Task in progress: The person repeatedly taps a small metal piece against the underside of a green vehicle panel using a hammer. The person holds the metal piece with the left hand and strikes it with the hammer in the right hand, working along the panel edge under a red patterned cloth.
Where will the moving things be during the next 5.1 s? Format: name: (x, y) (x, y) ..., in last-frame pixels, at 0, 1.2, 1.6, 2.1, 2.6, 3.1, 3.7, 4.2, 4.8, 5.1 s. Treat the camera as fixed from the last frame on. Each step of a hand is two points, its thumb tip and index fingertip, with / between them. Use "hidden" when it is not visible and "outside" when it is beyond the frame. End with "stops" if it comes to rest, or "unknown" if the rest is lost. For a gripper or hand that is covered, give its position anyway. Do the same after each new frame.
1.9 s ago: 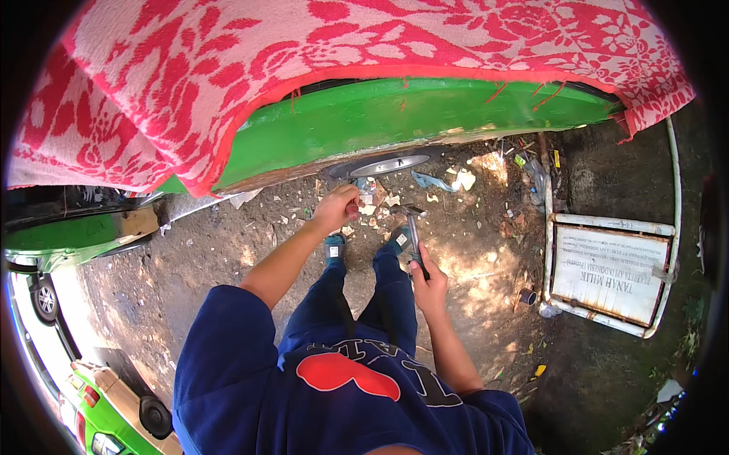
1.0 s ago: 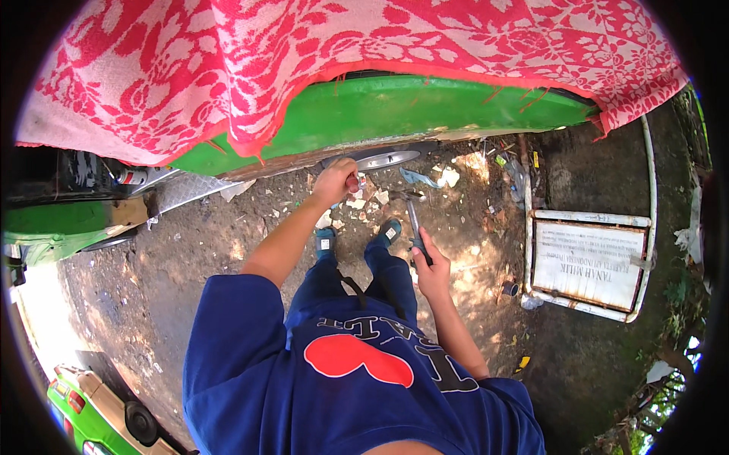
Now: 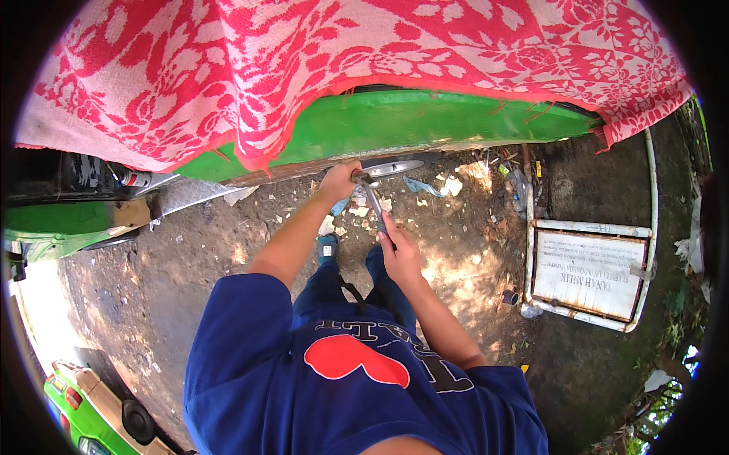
claw hammer: (378, 209) (396, 212) (418, 231) (429, 225) (448, 252) (453, 281) (431, 294) (362, 284) (296, 309) (287, 313)
red-handled screwdriver: (355, 175) (357, 181) (354, 194) (315, 228) (307, 230) (305, 249) (292, 276) (240, 276) (203, 264) (199, 261)
left hand: (355, 179)/(359, 170) (356, 181)/(357, 176) (353, 195)/(355, 189) (317, 228)/(318, 223) (312, 231)/(309, 225) (310, 253)/(304, 248) (294, 276)/(290, 271) (245, 278)/(239, 269) (206, 265)/(207, 262) (203, 262)/(204, 257)
right hand: (381, 234)/(384, 212) (399, 233)/(402, 211) (417, 256)/(423, 234) (426, 249)/(433, 226) (444, 270)/(453, 247) (448, 298)/(457, 274) (428, 309)/(435, 286) (360, 299)/(365, 275) (287, 319)/(306, 297) (278, 321)/(283, 314)

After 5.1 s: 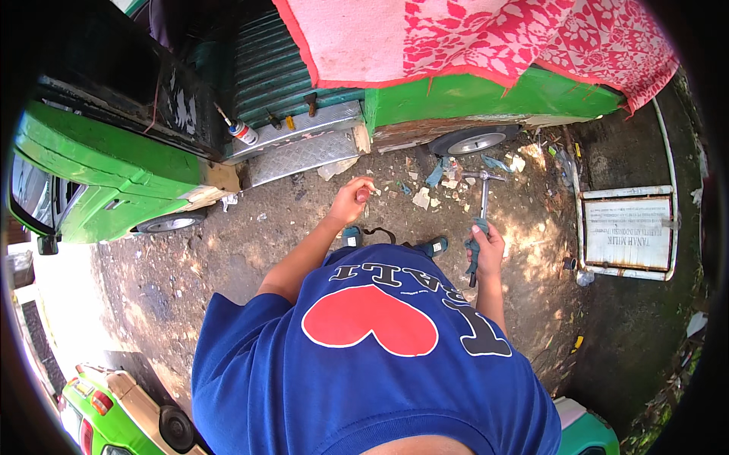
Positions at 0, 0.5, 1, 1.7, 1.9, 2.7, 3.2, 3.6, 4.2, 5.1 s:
claw hammer: (482, 217) (500, 235) (546, 236) (574, 203) (579, 199) (580, 192) (577, 189) (588, 163) (582, 136) (585, 133)
red-handled screwdriver: (363, 193) (390, 174) (474, 164) (523, 141) (524, 135) (514, 137) (507, 130) (507, 124) (496, 139) (499, 139)
left hand: (366, 195)/(372, 188) (399, 176)/(401, 172) (481, 167)/(486, 162) (530, 146)/(532, 140) (528, 138)/(531, 133) (519, 138)/(522, 133) (514, 131)/(513, 126) (513, 123)/(511, 120) (501, 130)/(499, 133) (501, 130)/(500, 134)
right hand: (474, 226)/(474, 222) (489, 243)/(492, 237) (538, 243)/(539, 239) (570, 210)/(569, 207) (574, 205)/(574, 202) (581, 202)/(578, 199) (579, 197)/(576, 194) (588, 172)/(586, 167) (591, 145)/(584, 139) (595, 143)/(588, 137)

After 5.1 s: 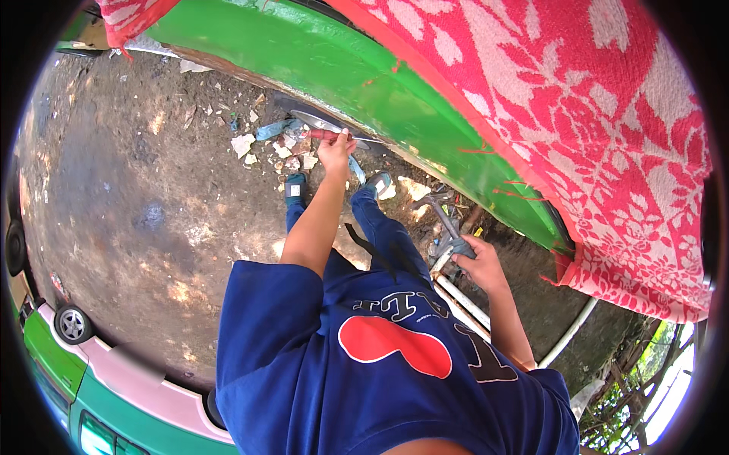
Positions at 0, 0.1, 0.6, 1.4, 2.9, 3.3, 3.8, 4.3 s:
claw hammer: (452, 232) (456, 230) (455, 221) (368, 126) (423, 149) (438, 173) (400, 153) (399, 147)
red-handled screwdriver: (333, 136) (330, 136) (336, 130) (349, 121) (386, 139) (363, 147) (375, 134) (370, 131)
left hand: (344, 129)/(341, 132) (344, 129)/(340, 132) (352, 125)/(348, 128) (365, 122)/(362, 122) (393, 140)/(390, 137) (381, 145)/(378, 144) (389, 137)/(384, 137) (387, 132)/(382, 132)
right hand: (453, 257)/(453, 241) (456, 255)/(457, 238) (456, 244)/(458, 225) (383, 144)/(368, 121) (433, 178)/(429, 145) (443, 199)/(443, 169) (417, 179)/(407, 153) (416, 178)/(405, 152)

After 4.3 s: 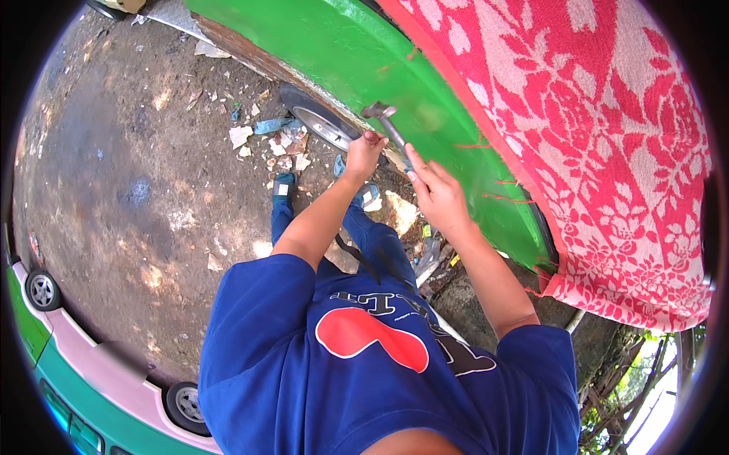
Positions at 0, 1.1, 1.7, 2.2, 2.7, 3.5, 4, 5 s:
claw hammer: (401, 146) (449, 196) (444, 225) (422, 269) (406, 278) (377, 279) (397, 262) (431, 229)
red-handled screwdriver: (371, 138) (363, 181) (353, 145) (365, 159) (381, 198) (381, 183) (394, 178) (410, 161)
left hand: (388, 141)/(382, 141) (375, 180)/(377, 174) (366, 151)/(367, 150) (375, 166)/(373, 164) (386, 203)/(388, 196) (391, 191)/(386, 181) (397, 185)/(394, 177) (413, 172)/(408, 166)
right hand: (413, 178)/(406, 150) (449, 220)/(456, 194) (436, 248)/(449, 229) (415, 276)/(416, 270) (400, 285)/(401, 277) (367, 285)/(370, 279) (382, 271)/(401, 264) (407, 235)/(432, 226)

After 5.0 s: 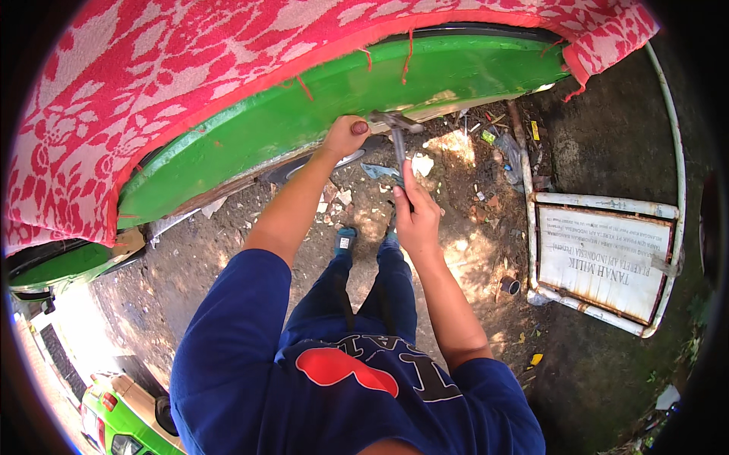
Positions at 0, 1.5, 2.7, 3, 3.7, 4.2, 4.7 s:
claw hammer: (402, 162) (413, 195) (407, 209) (408, 216) (414, 214) (406, 183) (422, 227)
red-handled screwdriver: (359, 129) (352, 160) (342, 172) (350, 164) (358, 161) (365, 148) (367, 165)
left hand: (370, 131)/(363, 132) (361, 159)/(352, 156) (355, 171)/(345, 169) (363, 162)/(354, 159) (367, 160)/(360, 157) (374, 150)/(366, 147) (381, 165)/(370, 163)
right hand: (392, 188)/(397, 160) (411, 221)/(419, 194) (401, 232)/(411, 207) (404, 241)/(414, 217) (407, 240)/(419, 216) (401, 209)/(411, 183) (413, 254)/(429, 227)

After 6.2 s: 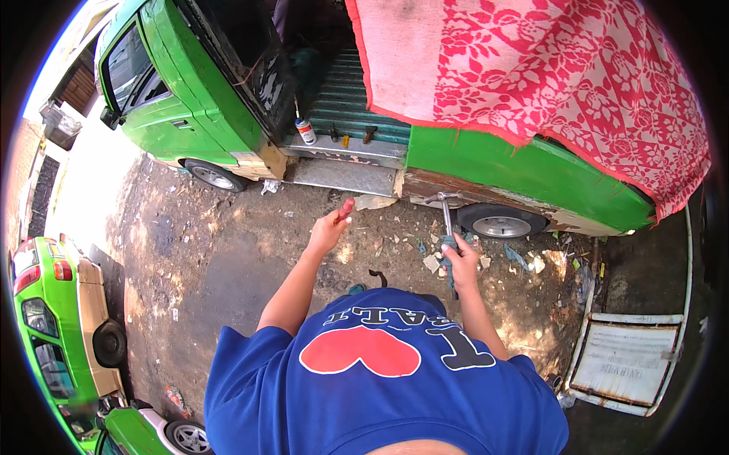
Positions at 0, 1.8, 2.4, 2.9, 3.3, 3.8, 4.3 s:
claw hammer: (449, 233) (381, 139) (378, 147) (389, 202) (434, 287) (500, 340) (556, 331)
red-handled screwdriver: (345, 209) (356, 127) (356, 127) (356, 127) (356, 127) (356, 127) hidden
black and amber screwdriver: (334, 133) (337, 128) (338, 131) (343, 156) (413, 218) (505, 259) (571, 263)
left hand: (352, 220)/(348, 218) (348, 146)/(341, 142) (347, 148)/(345, 145) (345, 167)/(351, 168) (407, 218)/(416, 210) (487, 266)/(497, 253) (549, 266)/(556, 260)
right hand: (446, 247)/(452, 233) (373, 140)/(378, 142) (369, 150)/(377, 150) (377, 207)/(389, 205) (419, 288)/(436, 284) (489, 338)/(499, 337) (548, 330)/(552, 328)

